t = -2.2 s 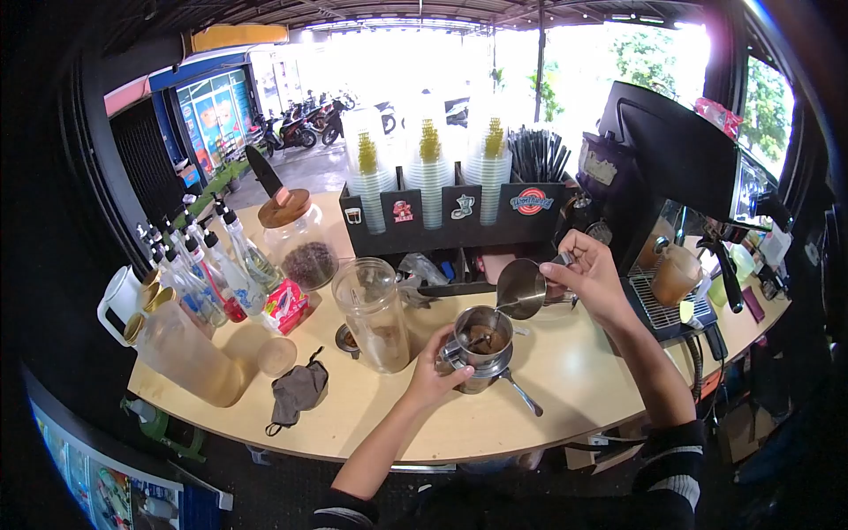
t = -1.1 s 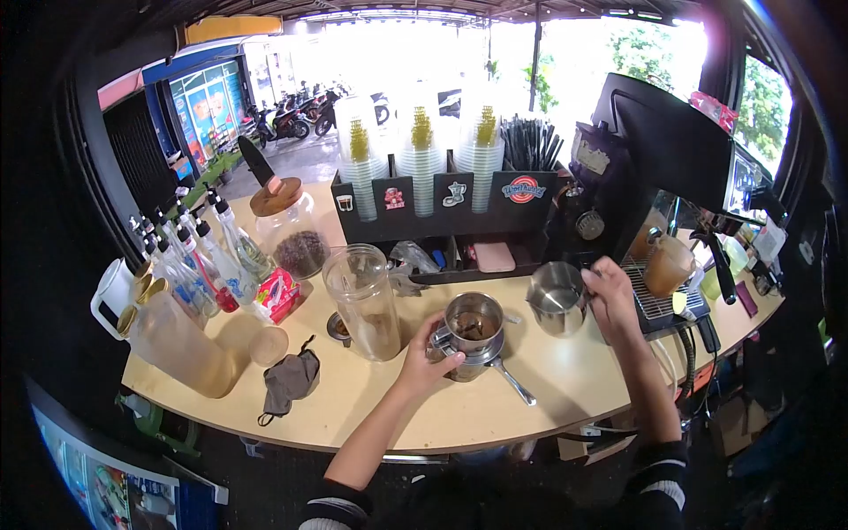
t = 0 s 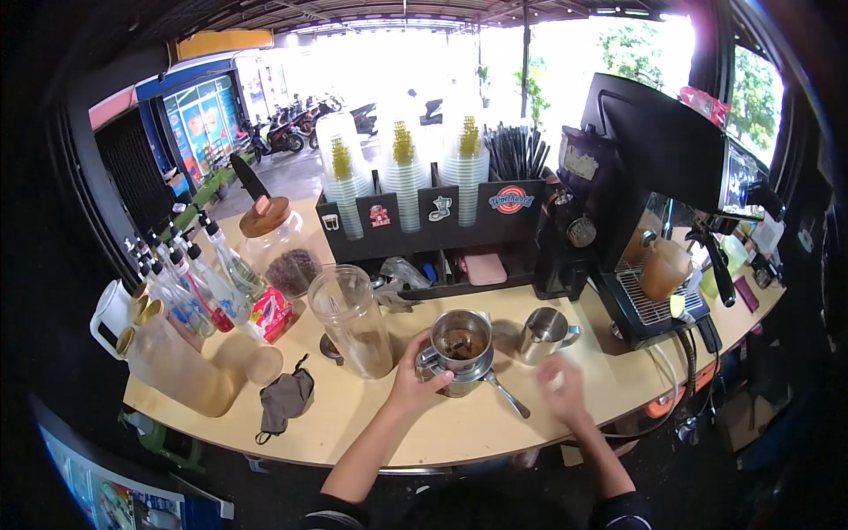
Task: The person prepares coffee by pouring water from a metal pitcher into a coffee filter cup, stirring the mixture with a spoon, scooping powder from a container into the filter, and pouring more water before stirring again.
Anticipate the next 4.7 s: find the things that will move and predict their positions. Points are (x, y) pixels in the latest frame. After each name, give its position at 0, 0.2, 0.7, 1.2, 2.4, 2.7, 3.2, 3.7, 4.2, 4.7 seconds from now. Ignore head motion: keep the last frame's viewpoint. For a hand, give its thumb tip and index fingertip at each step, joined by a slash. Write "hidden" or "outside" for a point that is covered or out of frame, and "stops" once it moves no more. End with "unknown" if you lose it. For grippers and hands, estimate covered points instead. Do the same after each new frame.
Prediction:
metal spoon: (507, 394) (501, 390) (490, 333) (464, 331) (461, 333) (459, 334) (464, 332) (479, 341) (480, 345) (486, 351)
left hand: (453, 374)/(436, 328) (453, 375)/(435, 327) (453, 373)/(436, 328) (457, 375)/(437, 329) (461, 377)/(440, 329) (460, 376)/(439, 329) (440, 361)/(421, 348) (435, 350)/(441, 360) (423, 346)/(429, 354) (418, 340)/(419, 346)
right hand: (533, 378)/(541, 367) (503, 398)/(507, 394) (514, 342)/(514, 336) (490, 340)/(490, 334) (493, 336)/(488, 331) (484, 333)/(480, 329) (464, 333)/(463, 326) (485, 347)/(479, 338) (494, 347)/(485, 340) (503, 353)/(493, 347)

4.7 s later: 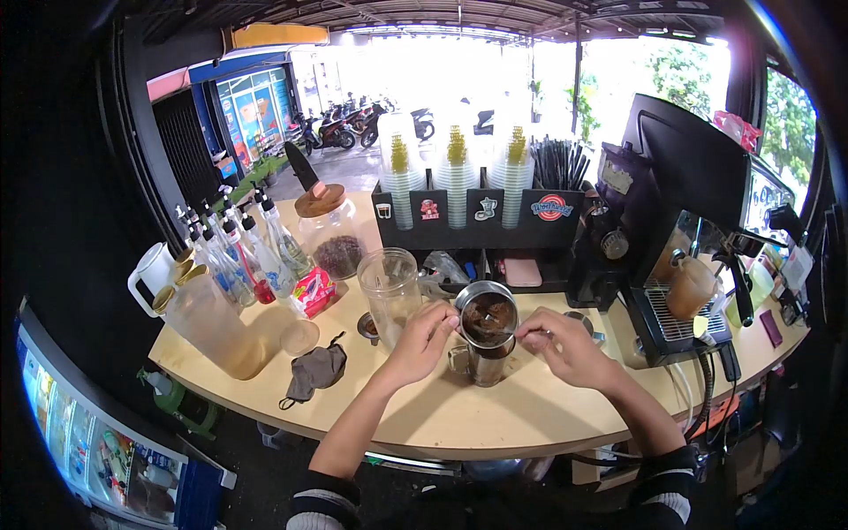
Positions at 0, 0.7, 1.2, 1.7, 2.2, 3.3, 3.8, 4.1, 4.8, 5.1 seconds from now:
metal spoon: (514, 333) (520, 333) (521, 334) (519, 327) (521, 327) (524, 313) (524, 308) (518, 315) (524, 317) (524, 311)
left hand: (454, 320)/(454, 327) (464, 325)/(462, 331) (464, 325)/(462, 334) (462, 311)/(454, 315) (472, 313)/(463, 314) (468, 314)/(460, 317) (467, 317)/(459, 319) (468, 316)/(462, 320) (467, 316)/(459, 322) (459, 318)/(460, 332)
right hand: (530, 338)/(521, 331) (534, 329)/(524, 324) (533, 332)/(524, 329) (536, 331)/(527, 330) (531, 324)/(523, 323) (532, 312)/(527, 311) (531, 304)/(527, 304) (528, 307)/(523, 308) (535, 308)/(531, 307) (541, 306)/(536, 305)

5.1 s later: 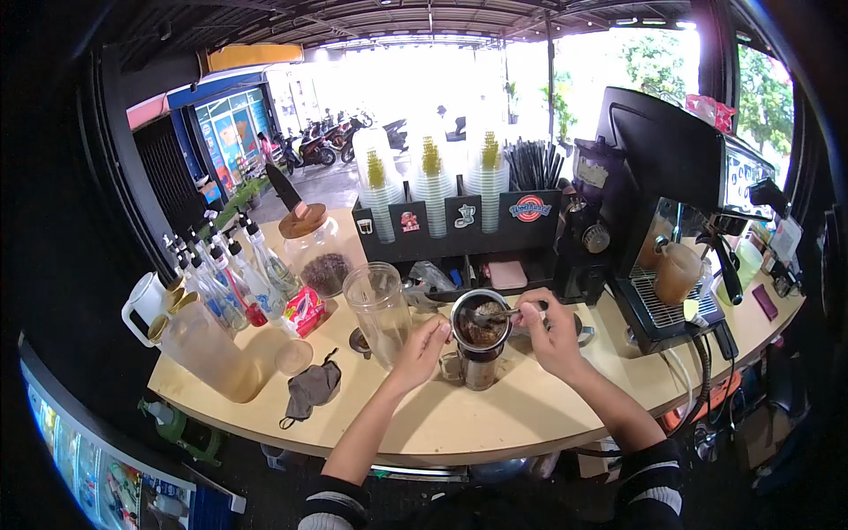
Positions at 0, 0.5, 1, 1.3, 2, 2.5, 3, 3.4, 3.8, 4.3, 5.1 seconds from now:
metal spoon: (507, 313) (503, 320) (503, 319) (497, 321) (495, 310) (490, 306) (507, 315) (512, 305) (502, 311) (509, 311) (501, 315)
left hand: (445, 325)/(448, 339) (444, 330)/(450, 341) (440, 321)/(443, 332) (444, 321)/(446, 332) (441, 317)/(440, 327) (439, 315)/(442, 323) (446, 321)/(450, 330) (457, 316)/(454, 323) (463, 308)/(457, 316) (453, 315)/(454, 329) (448, 318)/(446, 320)
right hand: (523, 306)/(519, 305) (510, 323)/(507, 321) (513, 317)/(510, 312) (504, 323)/(499, 317) (502, 308)/(498, 305) (493, 300)/(491, 303) (516, 300)/(512, 306) (515, 295)/(512, 298) (497, 319)/(492, 303) (515, 313)/(509, 320) (504, 302)/(503, 306)

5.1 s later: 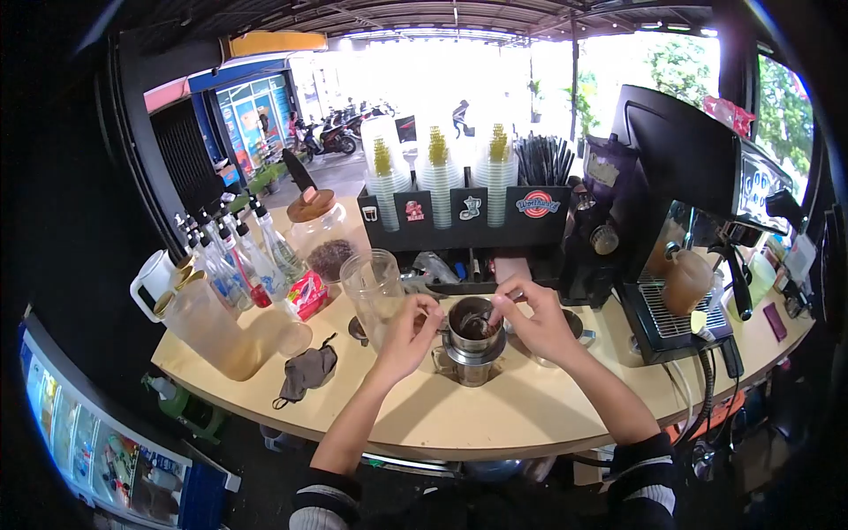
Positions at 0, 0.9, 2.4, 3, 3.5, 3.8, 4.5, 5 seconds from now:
stainless steel pitcher: (567, 327) (556, 340) (503, 291) (508, 282) (499, 276) (497, 276) (522, 280) (556, 342)
metal spoon: (493, 310) (437, 306) (446, 341) (434, 329) (410, 317) (408, 318) (414, 328) (424, 321)
left hand: (441, 309)/(440, 312) (434, 302)/(438, 304) (441, 347)/(448, 340) (432, 324)/(433, 319) (413, 319)/(412, 312) (411, 320)/(410, 313) (416, 327)/(415, 319) (422, 321)/(422, 314)
right hand: (496, 296)/(496, 301) (580, 345)/(583, 354) (522, 278)/(544, 276) (525, 268)/(546, 268) (518, 262)/(538, 259) (517, 261)/(539, 258) (545, 265)/(565, 263) (583, 326)/(593, 328)

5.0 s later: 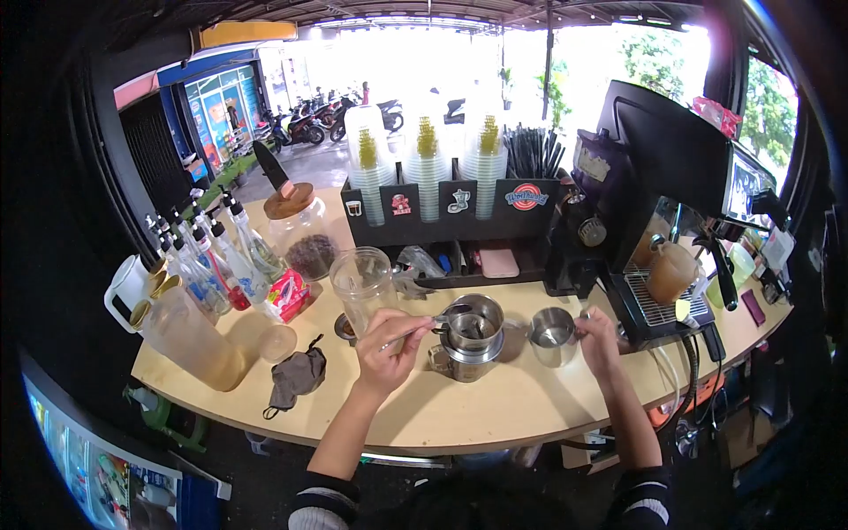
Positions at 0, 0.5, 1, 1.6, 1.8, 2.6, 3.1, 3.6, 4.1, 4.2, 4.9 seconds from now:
metal spoon: (428, 325) (450, 323) (500, 325) (490, 336) (502, 326) (500, 319) (501, 312) (491, 301) (496, 292) (488, 295) (482, 298)
metal coffee filter cup: (473, 327) (473, 327) (476, 327) (473, 320) (475, 311) (475, 290) (475, 293) (469, 295) stops
left hand: (425, 324)/(426, 317) (452, 325)/(456, 316) (458, 320)/(454, 316) (440, 314)/(447, 328) (440, 312)/(448, 324) (444, 303)/(443, 307) (448, 307)/(446, 310) (442, 306)/(440, 311) (442, 305)/(442, 308) (444, 305)/(443, 308) (447, 313)/(444, 312)
right hand: (578, 319)/(587, 320) (576, 328)/(575, 320) (506, 336)/(502, 316) (500, 339)/(496, 329) (507, 331)/(502, 323) (508, 333)/(502, 325) (512, 310)/(501, 310) (501, 298)/(489, 303) (502, 289)/(500, 291) (490, 299)/(491, 298) (484, 294)/(484, 305)

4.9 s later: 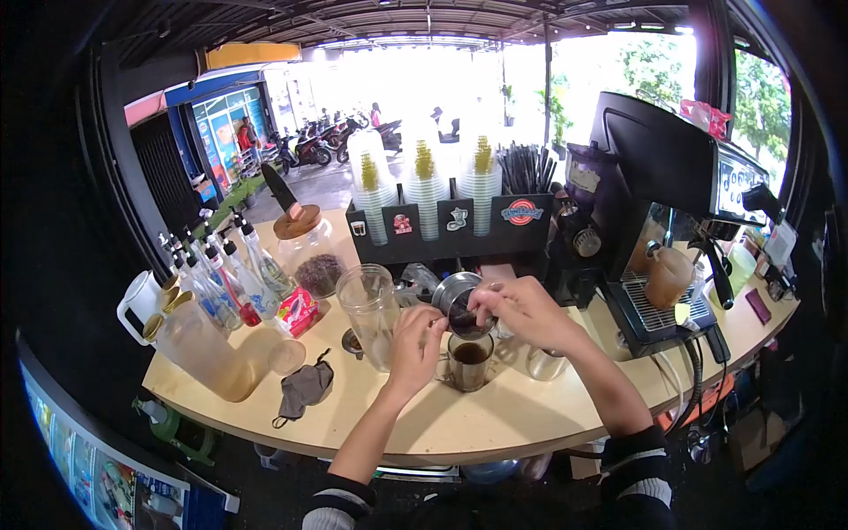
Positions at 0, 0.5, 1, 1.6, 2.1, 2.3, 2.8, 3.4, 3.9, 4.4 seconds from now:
stainless steel pitcher: (545, 362) (545, 362) (545, 362) (545, 362) (545, 362) (545, 362) (549, 352) (536, 307) (512, 294) (506, 280)
metal spoon: (474, 307) (484, 315) (556, 322) (519, 372) (510, 388) stops
metal coffee filter cup: (461, 303) (461, 305) (463, 307) (461, 311) (460, 316) (464, 320) (464, 319) (463, 314) (463, 319) (469, 321)
left hand: (444, 323)/(442, 322) (443, 326)/(442, 327) (441, 320)/(439, 321) (428, 309)/(435, 317) (428, 315)/(435, 324) (431, 319)/(438, 328) (437, 324)/(439, 329) stops
right hand: (475, 303)/(477, 314) (486, 313)/(488, 313) (574, 335)/(566, 333) (536, 391)/(528, 385) (530, 407)/(517, 400) (563, 374)/(558, 365) (573, 344)/(575, 350) (558, 293)/(574, 298) (529, 280)/(547, 280) (519, 264)/(543, 265)

